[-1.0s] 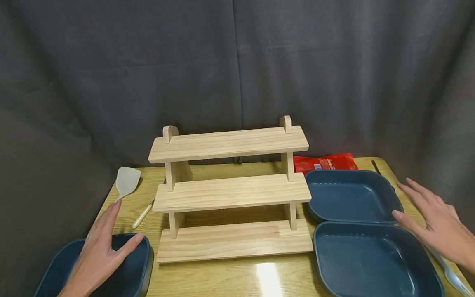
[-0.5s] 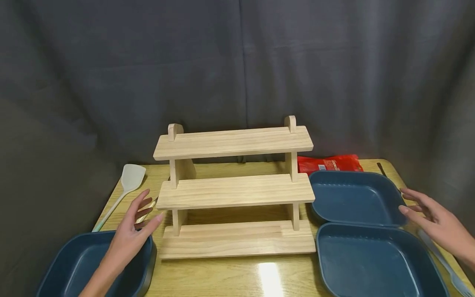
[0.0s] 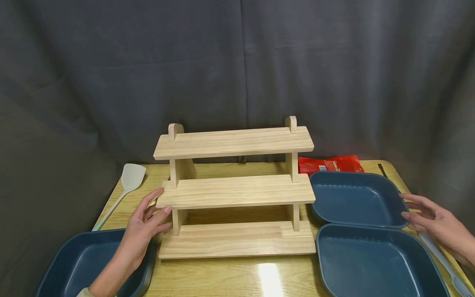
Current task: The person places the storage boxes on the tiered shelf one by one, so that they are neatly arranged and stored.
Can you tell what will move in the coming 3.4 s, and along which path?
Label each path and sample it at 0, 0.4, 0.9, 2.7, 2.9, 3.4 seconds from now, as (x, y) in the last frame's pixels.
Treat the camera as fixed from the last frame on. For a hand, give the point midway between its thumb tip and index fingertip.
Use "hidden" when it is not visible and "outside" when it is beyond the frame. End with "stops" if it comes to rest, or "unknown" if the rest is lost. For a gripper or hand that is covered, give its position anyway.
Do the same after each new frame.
dark blue plastic storage box: (357, 200) (358, 200) (359, 198) (386, 125) (368, 116) (314, 105)
right hand: (388, 200) (388, 199) (393, 195) (440, 126) (421, 118) (367, 103)

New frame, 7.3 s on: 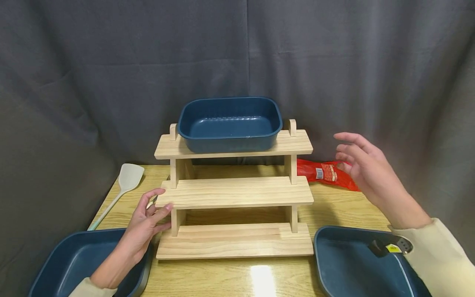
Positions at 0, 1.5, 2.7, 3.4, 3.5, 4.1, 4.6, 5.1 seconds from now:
dark blue plastic storage box: (369, 266) (369, 266) (369, 266) (384, 259) (387, 258) (399, 234) (387, 213) (357, 204)
right hand: (331, 142) (416, 221) (409, 254) (421, 245) (423, 243) (437, 222) (429, 201) (399, 190)

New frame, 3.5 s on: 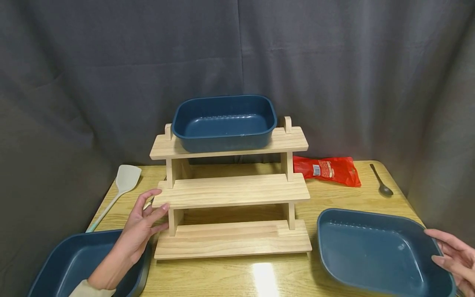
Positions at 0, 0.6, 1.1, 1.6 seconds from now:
dark blue plastic storage box: (384, 253) (396, 229) (383, 208) (353, 200)
right hand: (420, 238) (434, 216) (425, 195) (395, 185)

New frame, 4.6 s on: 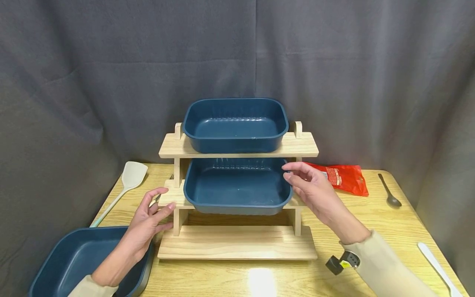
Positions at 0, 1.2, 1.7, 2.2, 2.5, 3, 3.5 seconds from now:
left hand: (176, 194) (176, 194) (177, 194) (177, 194) (176, 194) (164, 194) (134, 198)
right hand: (281, 170) (282, 171) (280, 169) (280, 169) (280, 170) (288, 172) (297, 176)

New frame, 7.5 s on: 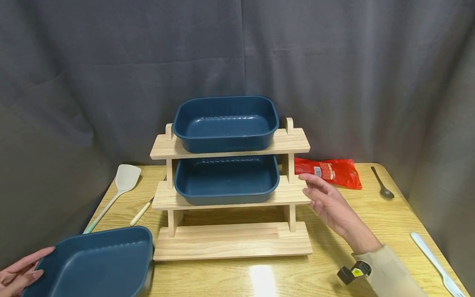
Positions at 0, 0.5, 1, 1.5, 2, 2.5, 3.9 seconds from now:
dark blue plastic storage box: hidden (87, 265) (102, 256) (130, 256) (157, 256) (181, 255) hidden

